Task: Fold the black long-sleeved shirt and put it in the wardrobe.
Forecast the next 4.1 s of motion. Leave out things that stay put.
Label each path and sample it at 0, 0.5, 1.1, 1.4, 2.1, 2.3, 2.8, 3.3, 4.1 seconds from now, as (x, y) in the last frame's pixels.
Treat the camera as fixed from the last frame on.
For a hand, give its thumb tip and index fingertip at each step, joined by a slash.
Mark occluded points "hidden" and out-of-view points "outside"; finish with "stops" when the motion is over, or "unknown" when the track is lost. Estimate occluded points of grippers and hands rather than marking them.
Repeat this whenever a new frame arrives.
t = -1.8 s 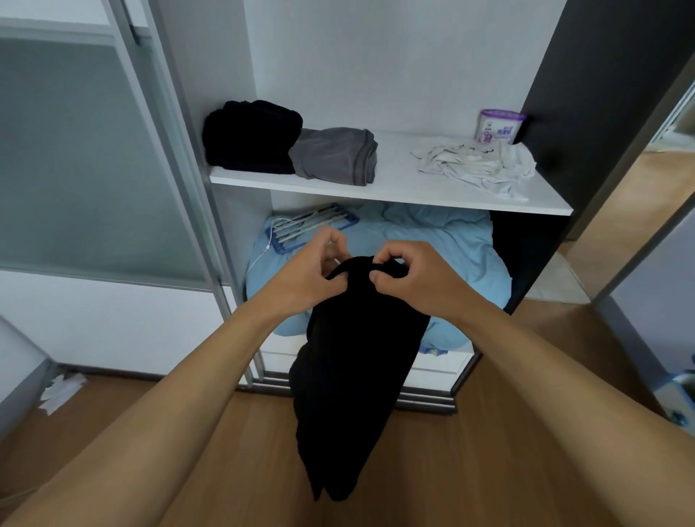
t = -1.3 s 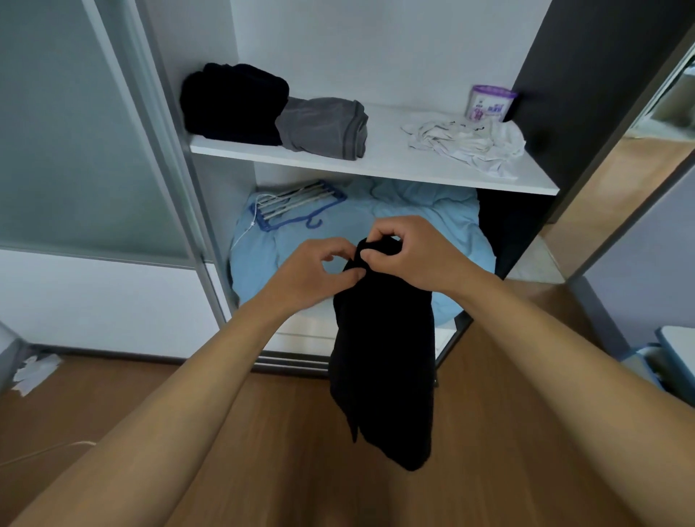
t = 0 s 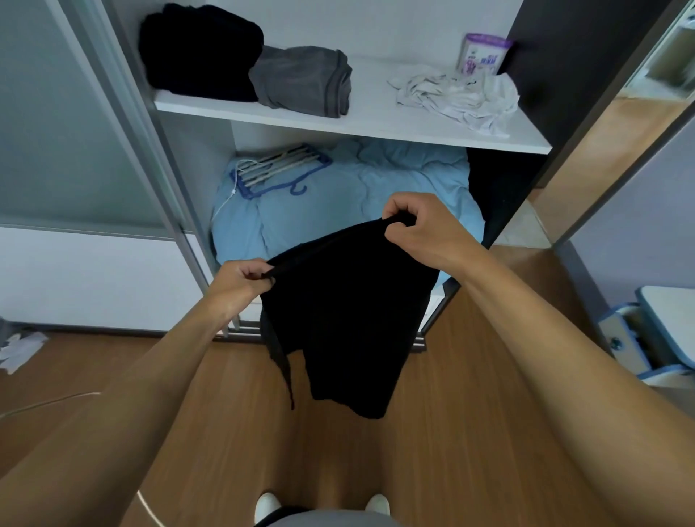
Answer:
black long-sleeved shirt: (350, 310) (324, 292) (321, 308) (318, 305) (354, 337) (355, 334) (350, 323) (357, 330) (358, 364)
left hand: (271, 284)/(281, 278) (252, 266)/(268, 259) (269, 251)/(286, 244) (253, 256)/(277, 251) (267, 333)/(284, 331) (287, 342)/(304, 338) (268, 305)/(285, 297) (267, 281)/(267, 273) (304, 283)/(330, 285)
right hand: (393, 229)/(388, 231) (393, 238)/(380, 242) (383, 248)/(377, 255) (326, 266)/(355, 279) (341, 278)/(327, 279) (351, 271)/(333, 268) (349, 266)/(342, 269) (361, 290)/(349, 280) (334, 290)/(327, 295)

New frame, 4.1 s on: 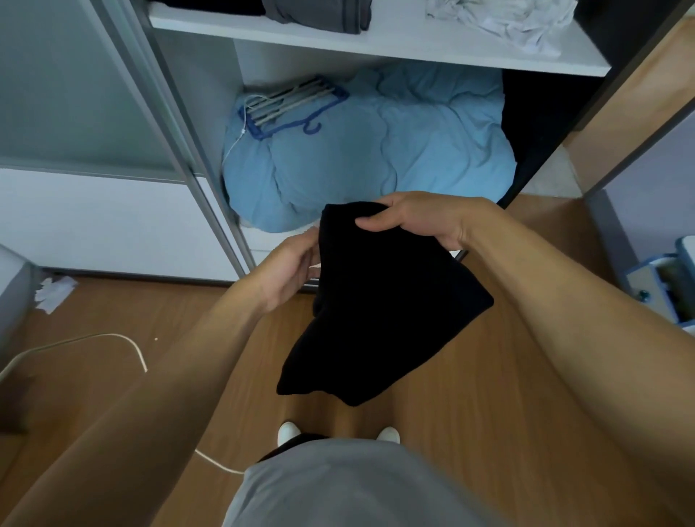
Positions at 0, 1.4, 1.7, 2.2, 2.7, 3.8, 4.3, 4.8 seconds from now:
black long-sleeved shirt: (380, 304) (377, 302) (378, 315) (356, 294) (366, 329) (352, 310) (344, 329) (362, 312)
left hand: (323, 220)/(351, 223) (358, 237)/(368, 244) (343, 235)/(350, 243) (343, 242)/(350, 258) (341, 278)/(350, 277) (312, 268)/(321, 268) (311, 287)/(325, 281) (321, 294)/(322, 288)
right hand: (356, 226)/(348, 232) (444, 207)/(405, 237) (410, 274)/(402, 285) (382, 294)/(382, 278) (390, 272)/(382, 270) (408, 276)/(415, 259) (380, 309)/(379, 304) (396, 296)/(393, 290)

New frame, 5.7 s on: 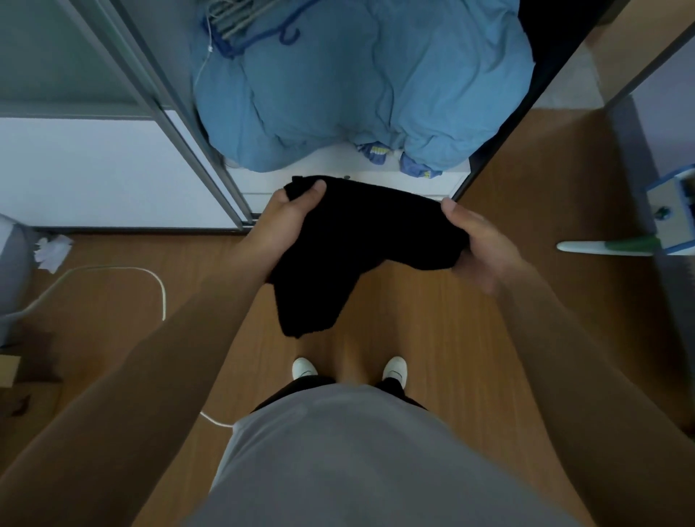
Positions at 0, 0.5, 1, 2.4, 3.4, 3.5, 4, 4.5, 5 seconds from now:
black long-sleeved shirt: (347, 234) (268, 208) (248, 260) (303, 170) outside outside outside outside outside
left hand: (325, 181)/(333, 189) (224, 130)/(245, 141) (196, 189)/(208, 194) (260, 179)/(275, 157) outside outside outside outside outside
right hand: (436, 205)/(414, 207) (368, 181)/(339, 180) (277, 212)/(266, 218) (336, 175)/(337, 182) outside outside outside outside outside

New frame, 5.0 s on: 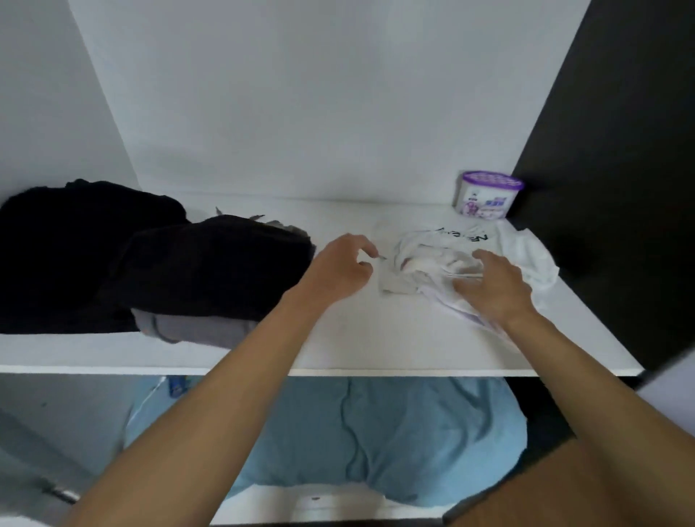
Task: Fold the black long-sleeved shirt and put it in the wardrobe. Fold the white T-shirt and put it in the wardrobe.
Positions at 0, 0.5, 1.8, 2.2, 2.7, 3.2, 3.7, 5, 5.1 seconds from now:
white T-shirt with black lettering: (462, 266) (424, 312) outside outside outside outside outside outside outside
left hand: (360, 265)/(378, 257) (478, 299)/(449, 260) outside outside outside outside outside outside outside
right hand: (452, 282)/(472, 259) (494, 370)/(499, 367) outside outside outside outside outside outside outside

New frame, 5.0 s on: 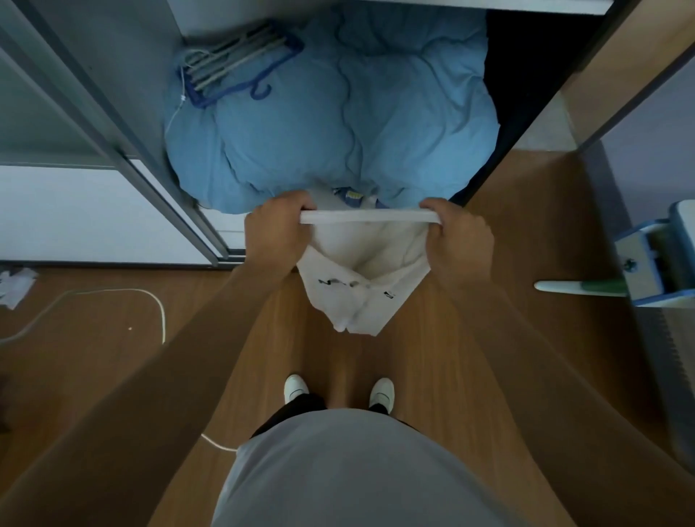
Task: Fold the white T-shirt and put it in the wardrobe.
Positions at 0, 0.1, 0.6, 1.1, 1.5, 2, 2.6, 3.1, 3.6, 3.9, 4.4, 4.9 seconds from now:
white T-shirt with black lettering: (362, 272) (361, 267) (341, 267) (335, 280) (330, 272) (358, 268) (364, 282) (346, 295) (351, 267) (350, 276) (342, 285) (357, 292)
left hand: (293, 221)/(309, 213) (280, 220)/(300, 211) (260, 206)/(273, 202) (236, 230)/(253, 223) (254, 222)/(260, 233) (282, 256)/(274, 250) (338, 225)/(336, 251) (365, 235)/(366, 255) (299, 205)/(294, 225) (266, 196)/(263, 215) (273, 203)/(271, 221) (368, 244)/(366, 262)
right hand: (440, 219)/(424, 201) (455, 234)/(434, 218) (411, 246)/(418, 258) (429, 239)/(415, 242) (419, 228)/(410, 243) (435, 210)/(425, 222) (396, 229)/(380, 248) (375, 247)/(362, 260) (420, 238)/(404, 242) (384, 258)/(389, 257) (404, 240)/(405, 257) (378, 241)/(365, 254)

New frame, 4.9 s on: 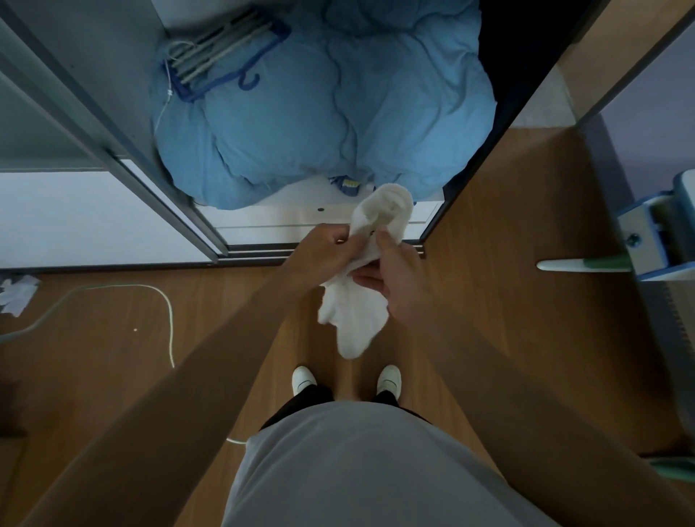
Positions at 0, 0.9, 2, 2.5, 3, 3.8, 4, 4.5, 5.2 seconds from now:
white T-shirt with black lettering: (358, 283) (338, 293) (354, 294) (339, 295) (301, 279) (309, 317) (285, 317) (261, 323) (280, 272)
left hand: (366, 233)/(366, 251) (357, 248)/(360, 244) (332, 279)/(331, 268) (270, 267)/(283, 264) (235, 257)/(253, 251) (215, 272)/(230, 277) (207, 253)/(227, 255) (229, 240)/(232, 236) (243, 234)/(251, 239)
right hand: (377, 229)/(365, 243) (362, 256)/(371, 246) (360, 255)/(376, 259) (374, 268)/(391, 271) (360, 258)/(334, 247) (297, 296)/(299, 300) (299, 299)/(275, 308) (240, 278)/(227, 268) (304, 156)/(304, 168)

